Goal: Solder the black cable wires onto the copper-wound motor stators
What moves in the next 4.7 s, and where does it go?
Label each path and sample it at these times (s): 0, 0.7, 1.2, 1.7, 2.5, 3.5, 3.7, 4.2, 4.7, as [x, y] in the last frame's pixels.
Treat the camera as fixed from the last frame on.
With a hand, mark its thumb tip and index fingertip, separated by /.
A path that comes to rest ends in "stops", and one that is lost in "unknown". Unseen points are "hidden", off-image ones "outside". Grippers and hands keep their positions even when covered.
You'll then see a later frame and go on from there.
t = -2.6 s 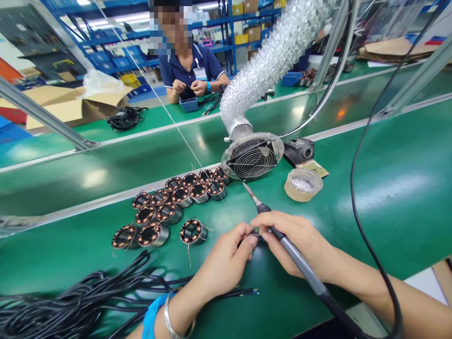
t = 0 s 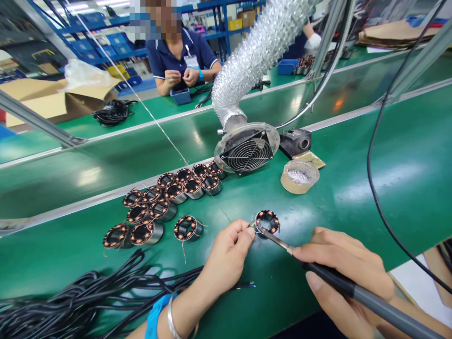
grey and black soldering iron: [355, 290] [332, 216] [309, 239] [286, 241] [294, 242] stops
black power cable: [188, 274] [187, 275] [187, 276] [183, 275] [190, 271] [191, 270] [192, 270] [230, 256] [232, 250]
left hand: [255, 227]/[249, 243] [254, 228]/[249, 243] [256, 226]/[250, 243] [258, 221]/[246, 239] [266, 236]/[260, 245] [263, 236]/[255, 243] [269, 234]/[260, 244] [256, 226]/[248, 237] [249, 223]/[247, 234]
right hand: [317, 267]/[296, 259] [312, 201]/[310, 188] [282, 227]/[277, 223] [270, 230]/[259, 232] [274, 232]/[263, 232] [275, 231]/[266, 235] [275, 231]/[266, 235] [274, 233]/[266, 234] [272, 235]/[265, 228]

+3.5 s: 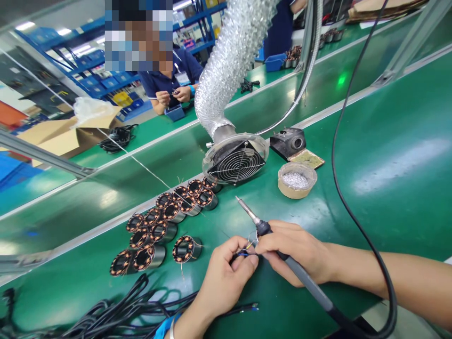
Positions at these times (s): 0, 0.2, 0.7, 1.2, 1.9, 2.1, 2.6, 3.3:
grey and black soldering iron: [290, 261] [290, 260] [291, 261] [291, 258] [280, 260] [282, 263] [289, 251] [282, 244]
copper-wound motor stator: [264, 243] [264, 241] [264, 240] [267, 245] [264, 247] [266, 250] [269, 249] [295, 299]
copper-wound motor stator: [186, 249] [186, 249] [186, 249] [186, 249] [186, 249] [186, 249] [190, 250] [259, 247]
black power cable: [185, 300] [185, 300] [228, 277] [232, 270] [190, 299] [196, 298] [240, 321] [240, 321]
left hand: [260, 253]/[253, 260] [265, 252]/[259, 261] [250, 243]/[246, 253] [244, 240]/[245, 251] [247, 244]/[248, 259] [249, 249]/[254, 260] [184, 260]/[192, 258] [242, 245]/[242, 256]
right hand: [270, 249]/[259, 256] [270, 249]/[258, 256] [270, 250]/[258, 255] [268, 253]/[257, 249] [257, 254]/[244, 247] [261, 251]/[249, 254] [267, 254]/[255, 241] [269, 255]/[255, 240]

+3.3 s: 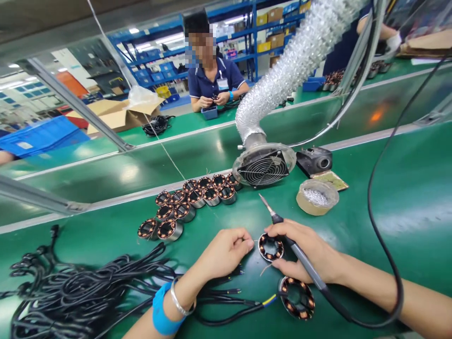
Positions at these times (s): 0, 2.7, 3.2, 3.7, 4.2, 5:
grey and black soldering iron: [295, 249] [305, 251] [318, 256] [302, 252] [290, 239] [288, 246]
black power cable: hidden [187, 260] [193, 265] [182, 271] [196, 264] [203, 267]
left hand: [255, 240]/[252, 251] [172, 266]/[173, 275] [248, 247]/[259, 245] [259, 241]/[260, 259] [253, 238]/[256, 251] [255, 245]/[259, 247]
right hand: [279, 256]/[270, 238] [281, 255]/[277, 234] [285, 244]/[282, 239] [274, 248]/[266, 241] [267, 240]/[261, 226] [262, 249]/[256, 233]

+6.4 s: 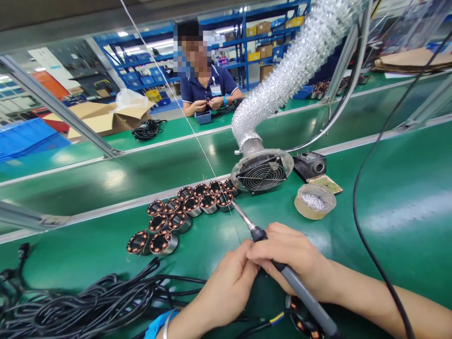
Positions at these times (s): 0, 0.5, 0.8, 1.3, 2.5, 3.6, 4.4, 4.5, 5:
grey and black soldering iron: [287, 271] [299, 253] [296, 255] [282, 253] [338, 257] [337, 286] [337, 284] [337, 284] [340, 281]
left hand: [262, 254]/[263, 267] [261, 247]/[253, 261] [259, 243]/[251, 253] [254, 243]/[247, 252] stops
right hand: [262, 253]/[252, 254] [268, 243]/[263, 243] [270, 243]/[264, 242] [266, 240]/[255, 246] [305, 250]/[297, 244] [308, 273]/[291, 262] [308, 271]/[291, 259] [308, 270]/[291, 258] [308, 266]/[294, 250]

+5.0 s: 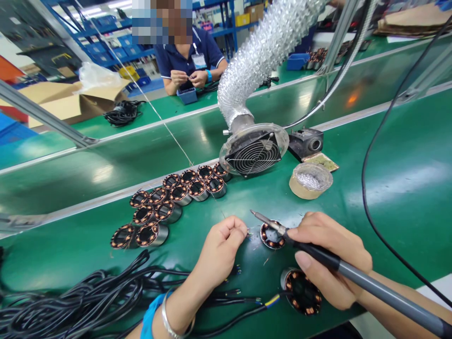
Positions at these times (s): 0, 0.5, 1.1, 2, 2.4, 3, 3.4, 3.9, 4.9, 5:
grey and black soldering iron: [340, 266] [278, 243] [281, 248] [288, 254] [284, 256] [284, 241] [295, 242] [353, 241] [358, 277] [364, 275]
black power cable: [178, 271] [174, 274] [171, 273] [175, 271] [176, 273] [182, 276] [182, 277] [185, 280] stops
left hand: [246, 228]/[243, 239] [249, 229]/[246, 243] [252, 231]/[241, 243] [253, 237]/[249, 251] [257, 236]/[248, 248] [251, 234]/[245, 246] [250, 233]/[249, 247] [251, 234]/[251, 249] stops
right hand: [304, 251]/[290, 237] [258, 231]/[243, 233] [265, 241]/[245, 236] [266, 244]/[251, 244] [264, 242]/[248, 238] [266, 239]/[256, 225] [274, 234]/[264, 228] [314, 237]/[302, 231] [316, 269]/[298, 259] [321, 268]/[303, 256]

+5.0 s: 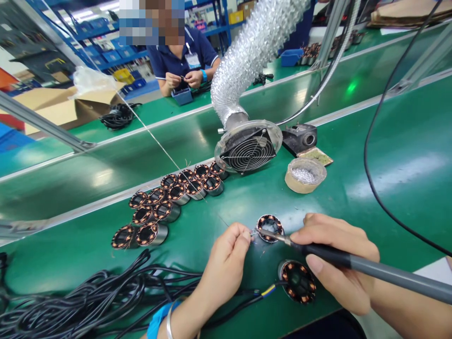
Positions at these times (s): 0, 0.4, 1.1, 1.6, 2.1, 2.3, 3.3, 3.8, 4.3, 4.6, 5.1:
grey and black soldering iron: [350, 261] [349, 259] [288, 259] [290, 257] [294, 262] [295, 269] [298, 244] [355, 243] [349, 233] [353, 254] [365, 273]
black power cable: [186, 274] [186, 273] [183, 274] [184, 268] [179, 279] [181, 277] [194, 276] [195, 276] [199, 275] stops
left hand: [247, 229]/[248, 246] [248, 230]/[248, 247] [251, 234]/[250, 255] [252, 236]/[250, 255] [251, 231]/[249, 255] [261, 233]/[250, 253] [256, 229]/[251, 245] [255, 231]/[252, 248] [254, 232]/[252, 250] stops
right hand: [312, 257]/[294, 246] [312, 251]/[293, 240] [265, 239]/[251, 245] [266, 239]/[254, 239] [268, 244]/[256, 243] [271, 244]/[256, 246] [271, 233]/[265, 229] [310, 235]/[292, 222] [311, 231]/[300, 231] [313, 251]/[299, 246] [318, 263]/[301, 255]

